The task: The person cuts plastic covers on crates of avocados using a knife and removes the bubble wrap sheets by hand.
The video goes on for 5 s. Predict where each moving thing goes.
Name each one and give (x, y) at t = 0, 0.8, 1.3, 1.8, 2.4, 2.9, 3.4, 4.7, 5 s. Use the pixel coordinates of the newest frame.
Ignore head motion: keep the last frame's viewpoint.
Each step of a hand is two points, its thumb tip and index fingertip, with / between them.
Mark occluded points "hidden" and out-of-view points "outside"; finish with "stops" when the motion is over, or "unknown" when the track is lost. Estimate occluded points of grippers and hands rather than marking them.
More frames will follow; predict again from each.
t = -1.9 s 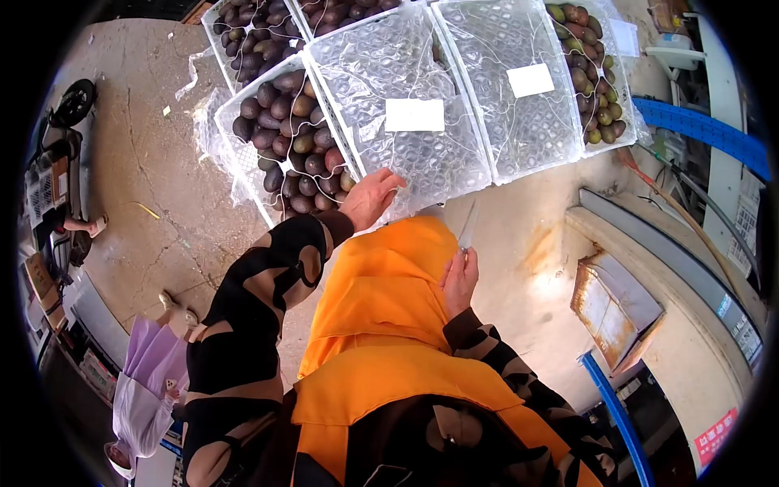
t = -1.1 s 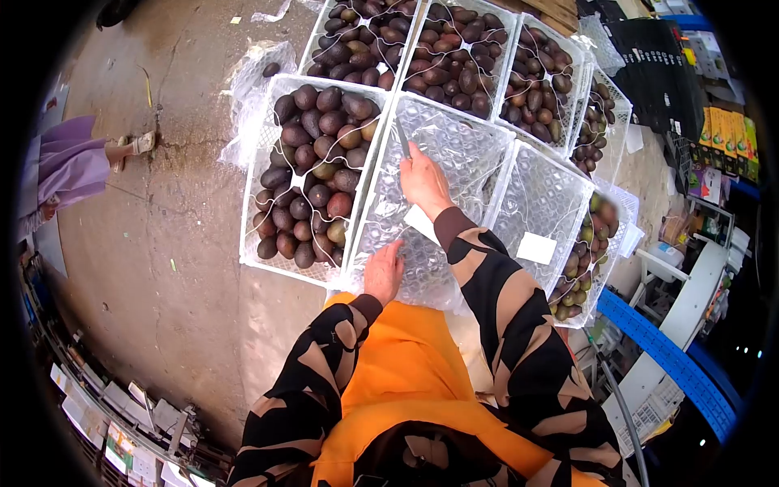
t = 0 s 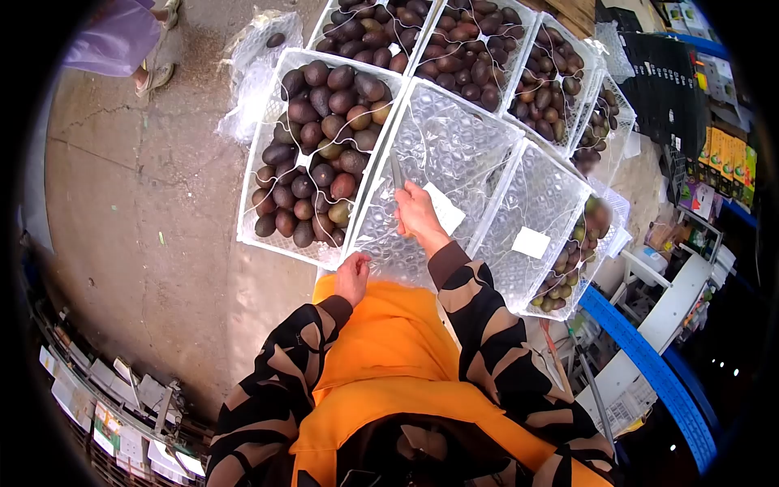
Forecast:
knife with wooden handle: (398, 183) (474, 233) (384, 206) (379, 268) (375, 279) (489, 246) (503, 229) (485, 282) (495, 280)
clear bubble wrap sheet: (436, 183) (436, 183) (436, 183) (436, 183) (436, 183) (436, 183) (436, 183) (432, 186) (454, 191)
white paper label: (443, 209) (443, 209) (443, 209) (443, 209) (443, 209) (443, 212) (453, 219) (442, 212) (476, 184)
left hand: (365, 264)/(368, 260) (394, 194)/(391, 191) (379, 288)/(384, 266) (369, 260)/(365, 265) (379, 292)/(379, 289) (430, 192)/(431, 181) (436, 202)/(441, 201) (434, 207)/(434, 217) (480, 152)/(474, 159)
right hand: (398, 191)/(394, 190) (467, 247)/(458, 249) (379, 219)/(381, 216) (381, 280)/(380, 285) (374, 292)/(371, 295) (471, 245)/(473, 254) (485, 229)/(486, 238) (473, 279)/(465, 285) (482, 281)/(475, 289)

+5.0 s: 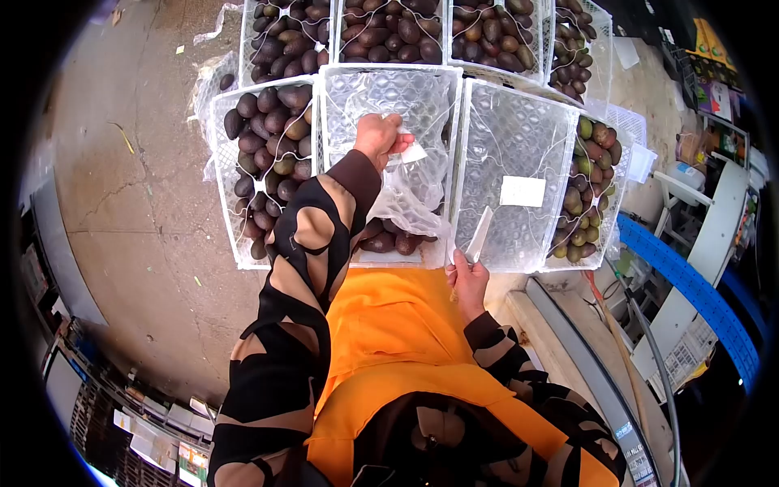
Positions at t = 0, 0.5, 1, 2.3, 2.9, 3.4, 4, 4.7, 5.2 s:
knife with wooden handle: (475, 247) (480, 230) (442, 208) (428, 192) (431, 201) (411, 182) (387, 170) (397, 168) (366, 165)
clear bubble wrap sheet: (399, 164) (386, 164) (391, 162) (389, 169) (386, 182) (384, 182) (385, 177) (388, 166) (377, 176)
white paper label: (408, 151) (406, 153) (403, 155) (408, 209) (398, 292) (368, 257) (355, 254) stops
left hand: (398, 116)/(399, 126) (406, 247)/(396, 252) (388, 198)/(398, 204) (406, 215)/(406, 208) (394, 296)/(396, 292) (370, 252)/(354, 249) (341, 227)/(326, 218) (359, 189)/(356, 186) (339, 214)/(338, 216)
right hand: (458, 251)/(454, 262) (461, 225)/(454, 233) (427, 220)/(426, 219) (442, 204)/(454, 200) (437, 219)/(452, 214) (402, 194)/(416, 186) (388, 200)/(403, 184) (392, 198)/(405, 185) (367, 178)/(380, 172)

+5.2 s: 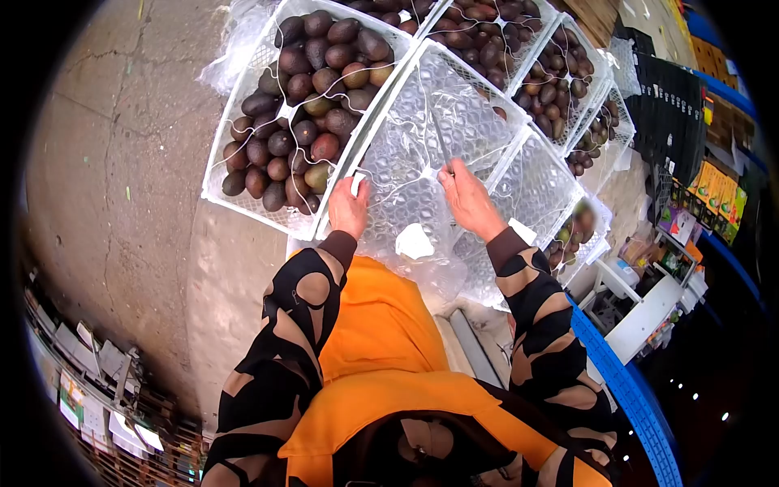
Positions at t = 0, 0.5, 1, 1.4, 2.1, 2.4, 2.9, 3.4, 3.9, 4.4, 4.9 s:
knife with wooden handle: (446, 156) (456, 203) (514, 180) (425, 219) (424, 224) (409, 222) (338, 160) (456, 227) (440, 256) (464, 183) (512, 232)
clear bubble wrap sheet: (426, 168) (430, 175) (428, 177) (430, 174) (430, 177) (431, 177) (443, 153) (437, 158) (429, 154) (440, 157) (437, 149)
white paper label: (414, 241) (421, 250) (431, 256) (415, 282) (413, 285) (419, 284) hidden hidden hidden (477, 261) (444, 321)
left hand: (365, 185)/(360, 188) (395, 238)/(379, 233) (375, 248)/(369, 248) (374, 255)/(366, 252) (373, 254)/(364, 250) (374, 255)/(363, 250) (374, 261)/(365, 252) (413, 292)/(410, 284) (410, 210)/(374, 203) (407, 206)/(387, 220) (422, 305)/(412, 302)
right hand: (445, 169)/(450, 169) (442, 214)/(447, 214) (508, 188)/(492, 186) (428, 225)/(431, 236) (425, 228)/(432, 237) (409, 220)/(411, 235) (342, 153)/(339, 183) (419, 240)/(445, 241) (417, 260)/(427, 262) (474, 200)/(485, 195) (448, 220)/(452, 214)

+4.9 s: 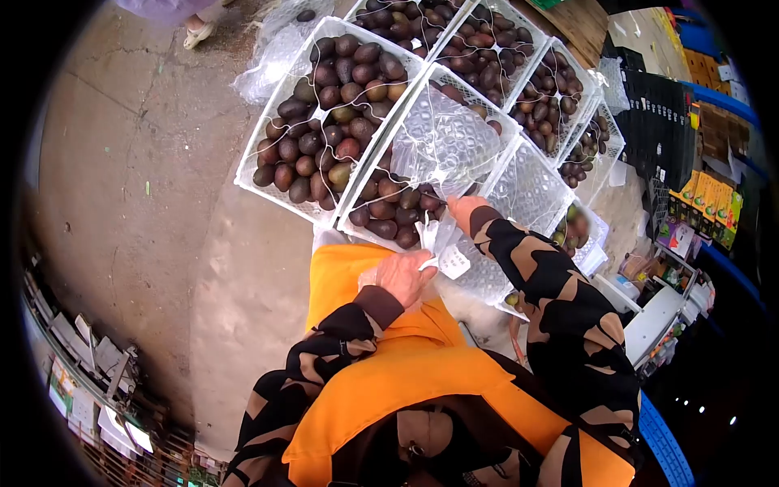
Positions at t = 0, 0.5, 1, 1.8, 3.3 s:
knife with wooden handle: (507, 214) (537, 251) (492, 264) (489, 193) (419, 258)
clear bubble wrap sheet: (443, 149) (455, 146) (446, 168) (409, 178) (158, 108)
torn piece of bubble wrap: (444, 262) (232, 319) hidden hidden hidden
left hand: (432, 269)/(423, 267) (218, 256)/(213, 250) (479, 161)/(494, 117) (437, 130)/(425, 127) (159, 112)/(138, 105)
right hand: (453, 210)/(456, 206) (545, 249)/(535, 242) (481, 259)/(483, 258) (486, 201)/(489, 205) (413, 259)/(407, 264)

